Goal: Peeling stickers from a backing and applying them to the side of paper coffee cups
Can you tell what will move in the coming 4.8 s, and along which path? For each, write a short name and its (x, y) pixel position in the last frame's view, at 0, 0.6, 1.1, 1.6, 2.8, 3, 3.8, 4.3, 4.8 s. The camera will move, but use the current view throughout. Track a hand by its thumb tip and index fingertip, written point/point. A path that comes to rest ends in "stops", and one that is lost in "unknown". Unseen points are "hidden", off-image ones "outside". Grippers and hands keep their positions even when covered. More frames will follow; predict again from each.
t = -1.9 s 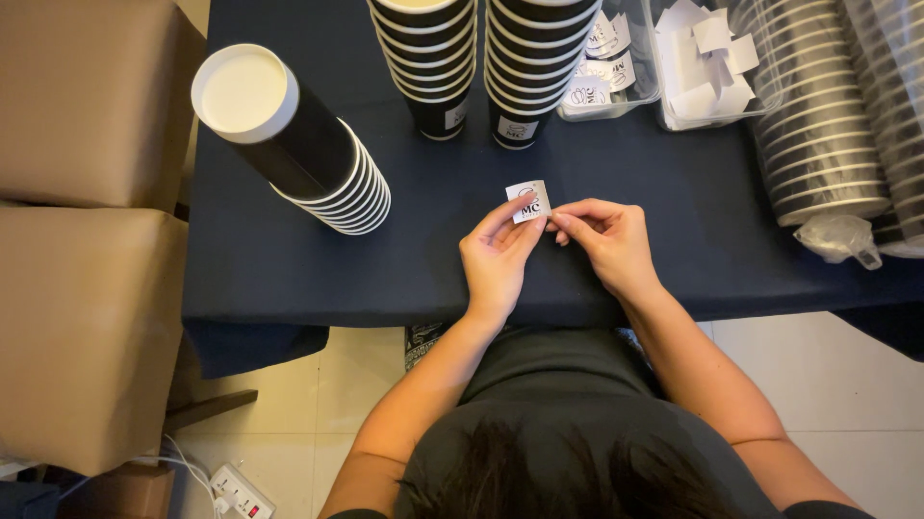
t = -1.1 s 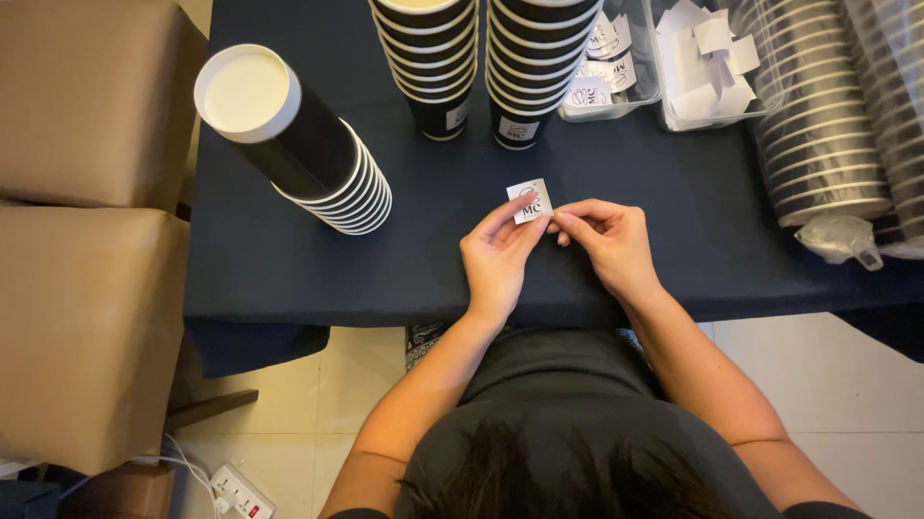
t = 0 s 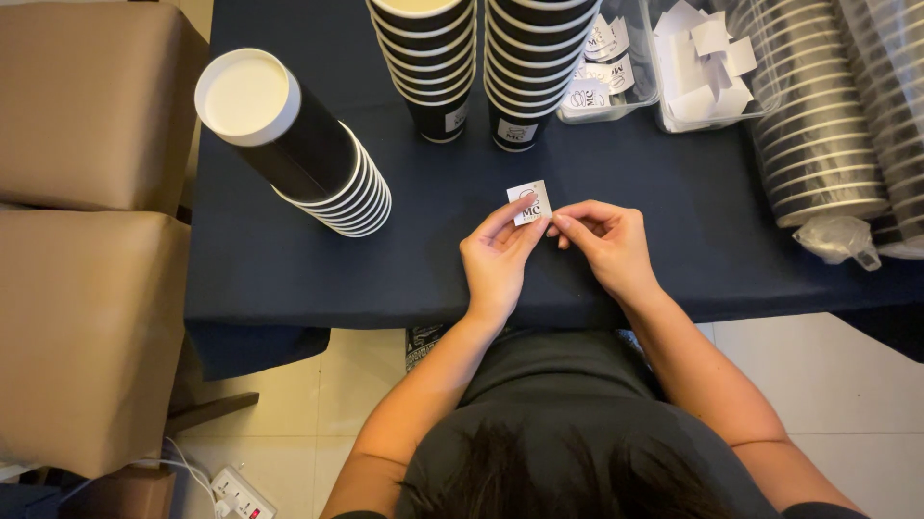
black paper cup: (276, 130) (276, 130) (276, 130) (276, 130) (671, 34) (593, 172) (562, 215) (556, 227) (555, 229)
white MC logo sticker: (530, 202) (542, 211) (525, 203) (514, 259) (630, 367) (653, 389) (610, 233) (575, 233) (571, 234)
white sticker backing paper: hidden (549, 224) (734, 92) hidden hidden hidden hidden hidden hidden
left hand: (547, 221)/(530, 197) (546, 222)/(543, 215) (500, 216)/(506, 210) (509, 291)/(504, 276) (382, 182)/(240, 136) (447, 263)/(457, 188) (542, 225)/(530, 178) (565, 254)/(543, 199) (573, 259)/(532, 193)
right hand: (557, 218)/(551, 216) (558, 228)/(556, 225) (726, 92)/(762, 65) (541, 254)/(542, 260) (692, 88)/(788, 15) (567, 266)/(632, 235) (640, 199)/(627, 219) (580, 210)/(599, 218) (574, 213)/(593, 223)

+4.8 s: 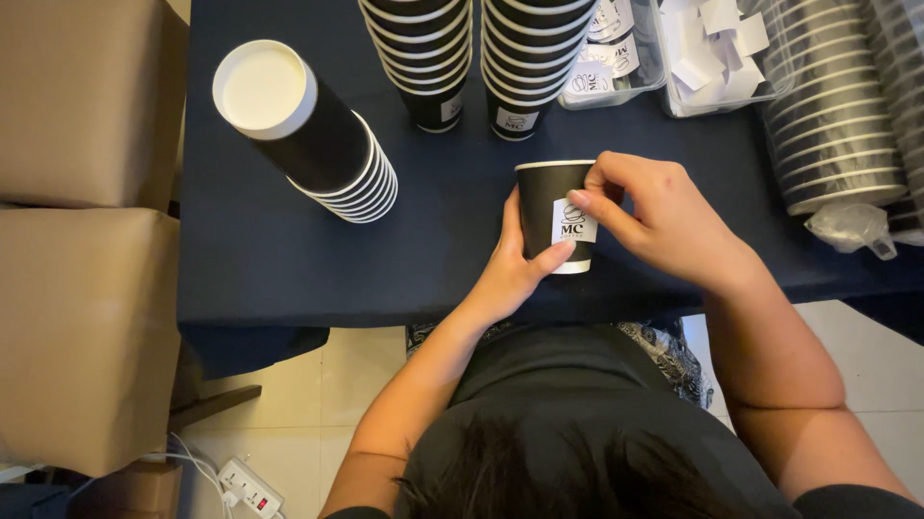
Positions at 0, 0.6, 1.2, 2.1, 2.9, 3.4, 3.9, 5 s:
black paper cup: (557, 215) (557, 214) (550, 208) (559, 215) (565, 227) outside outside hidden
white MC logo sticker: (575, 221) (568, 215) (561, 211) (574, 223) (582, 253) hidden hidden hidden
left hand: (577, 246)/(532, 178) (575, 239)/(536, 178) (577, 262)/(532, 179) (584, 276)/(523, 179) (593, 286)/(510, 176) outside (521, 57)/outside (557, 187)/(541, 150)
right hand: (578, 198)/(598, 209) (569, 200)/(593, 202) (548, 207)/(587, 194) (547, 237)/(614, 192) (642, 205)/(650, 172) (629, 184)/(636, 178) (588, 85)/(588, 63) (563, 186)/(560, 183)

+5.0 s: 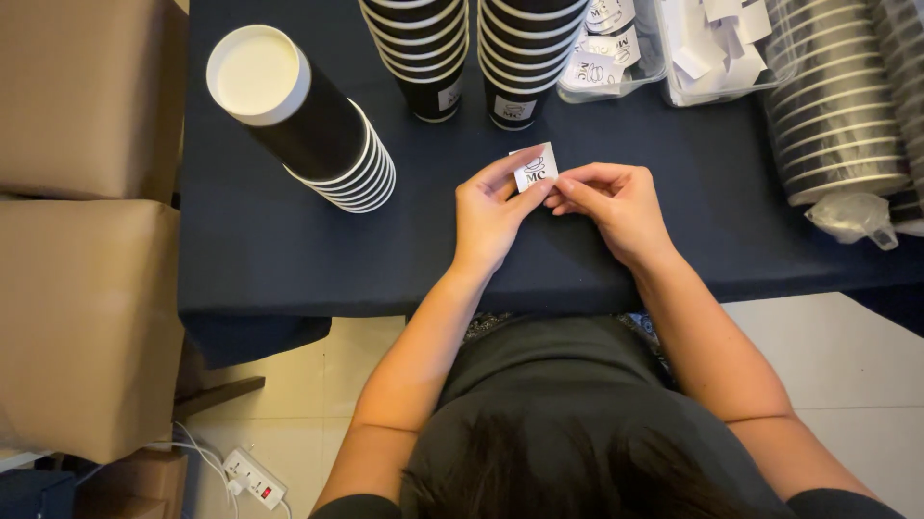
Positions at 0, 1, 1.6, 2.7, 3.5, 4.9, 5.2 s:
black paper cup: (286, 105) (286, 105) (286, 105) (286, 105) (286, 105) (668, 175) (575, 255)
white MC logo sticker: (534, 169) (535, 166) (535, 165) (529, 151) (584, 175) (840, 94) (639, 131)
left hand: (552, 183)/(537, 147) (556, 183)/(536, 144) (556, 183)/(537, 144) (500, 162)/(503, 158) (458, 219)/(372, 226) (498, 252)/(420, 223) (592, 271)/(537, 154)
right hand: (558, 183)/(555, 180) (563, 184)/(561, 179) (563, 183)/(560, 180) (844, 11)/(831, 28) (604, 171)/(609, 173) (735, 189)/(802, 127) (646, 198)/(645, 163)

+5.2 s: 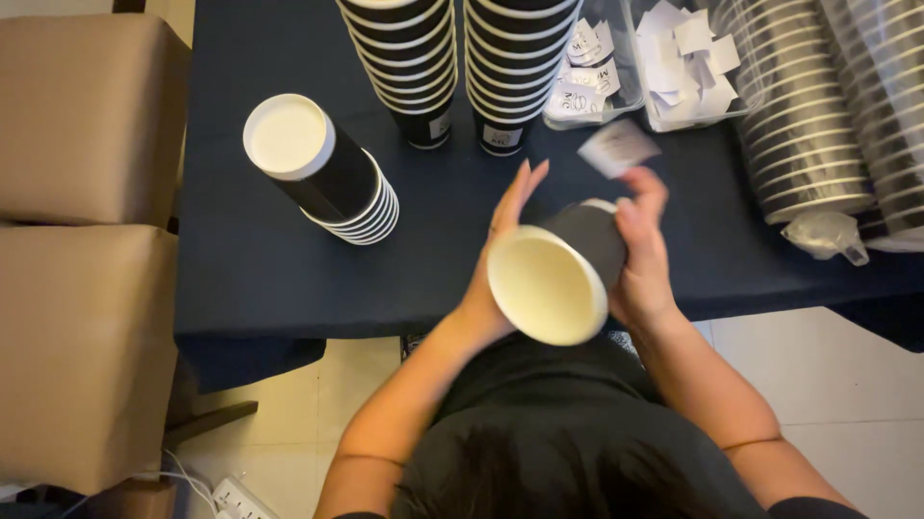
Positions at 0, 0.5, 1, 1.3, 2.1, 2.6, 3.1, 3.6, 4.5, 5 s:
black paper cup: (563, 267) (529, 204) (545, 222) (545, 222) (546, 223) (549, 221) (541, 216) (547, 219) (748, 37) outside
white MC logo sticker: (618, 148) (658, 131) (565, 225) (550, 231) (550, 225) (546, 221) (538, 217) (540, 225) (704, 91) hidden
left hand: (579, 281)/(522, 171) (565, 243)/(511, 176) (518, 216)/(520, 191) (506, 219)/(520, 189) (531, 225)/(524, 190) (520, 211)/(523, 194) (509, 213)/(511, 187) (494, 211)/(510, 182) (522, 225)/(538, 194) (531, 229)/(542, 206)
right hand: (627, 211)/(626, 178) (658, 175)/(671, 157) (574, 201)/(589, 206) (549, 208)/(571, 208) (547, 210)/(574, 206) (547, 205)/(597, 194) (552, 210)/(588, 213) (523, 227)/(592, 229) (690, 71)/(881, 4) unknown

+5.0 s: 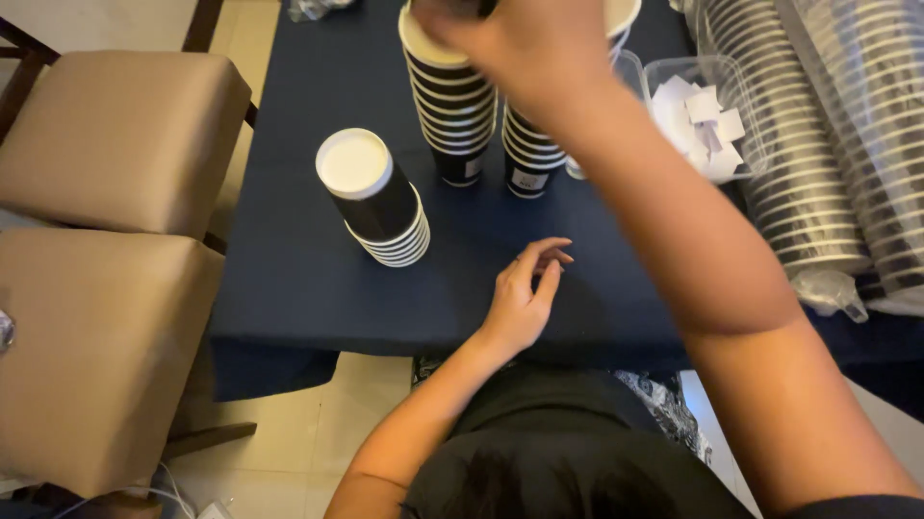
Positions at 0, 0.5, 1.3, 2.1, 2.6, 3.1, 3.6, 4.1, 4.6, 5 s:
black paper cup: (602, 62) (458, 15) (458, 15) (458, 15) (458, 15) hidden hidden hidden hidden hidden
white MC logo sticker: hidden hidden (611, 118) (552, 251) (544, 251) stops
left hand: (555, 263)/(566, 243) (557, 265)/(571, 244) (559, 269)/(575, 254) (564, 263)/(567, 243) (558, 258)/(555, 236) stops

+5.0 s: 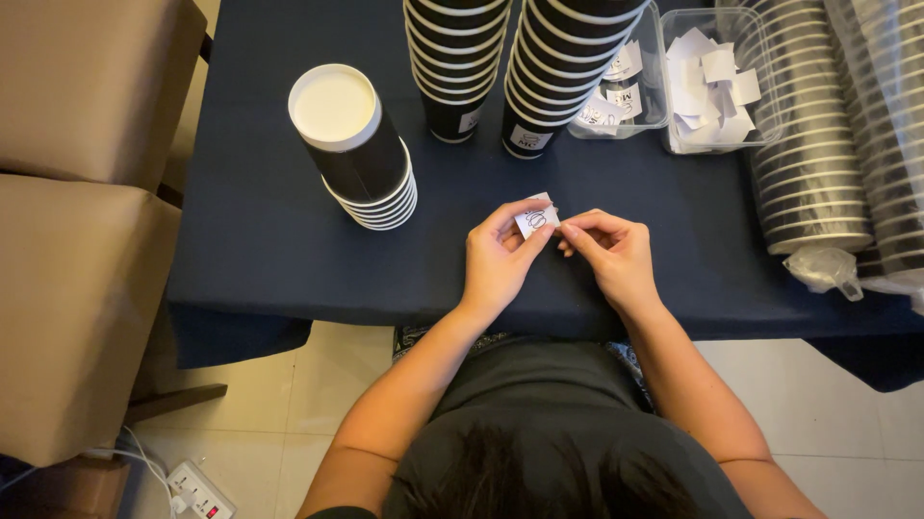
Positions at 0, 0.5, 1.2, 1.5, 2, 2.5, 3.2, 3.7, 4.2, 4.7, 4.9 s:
white MC logo sticker: (536, 216) (537, 216) (537, 216) (537, 216) (537, 217) (537, 216) (537, 216) (538, 217) (555, 223) (567, 233) (579, 297)
white sticker backing paper: hidden hidden hidden hidden hidden hidden hidden hidden (562, 229) (748, 87) hidden
left hand: (555, 228)/(548, 202) (554, 229)/(548, 203) (554, 228)/(549, 202) (555, 228)/(548, 202) (554, 227)/(548, 202) (553, 226)/(550, 201) (554, 226)/(550, 202) (553, 226)/(549, 202) (563, 231)/(557, 224) (527, 238)/(534, 238) (556, 287)/(542, 262)
right hand: (564, 227)/(561, 229) (565, 228)/(562, 228) (564, 228)/(562, 228) (564, 229)/(562, 227) (564, 229)/(564, 227) (565, 227)/(562, 227) (565, 226)/(562, 227) (564, 227)/(562, 226) (567, 237)/(569, 234) (738, 108)/(752, 104) (629, 203)/(605, 226)

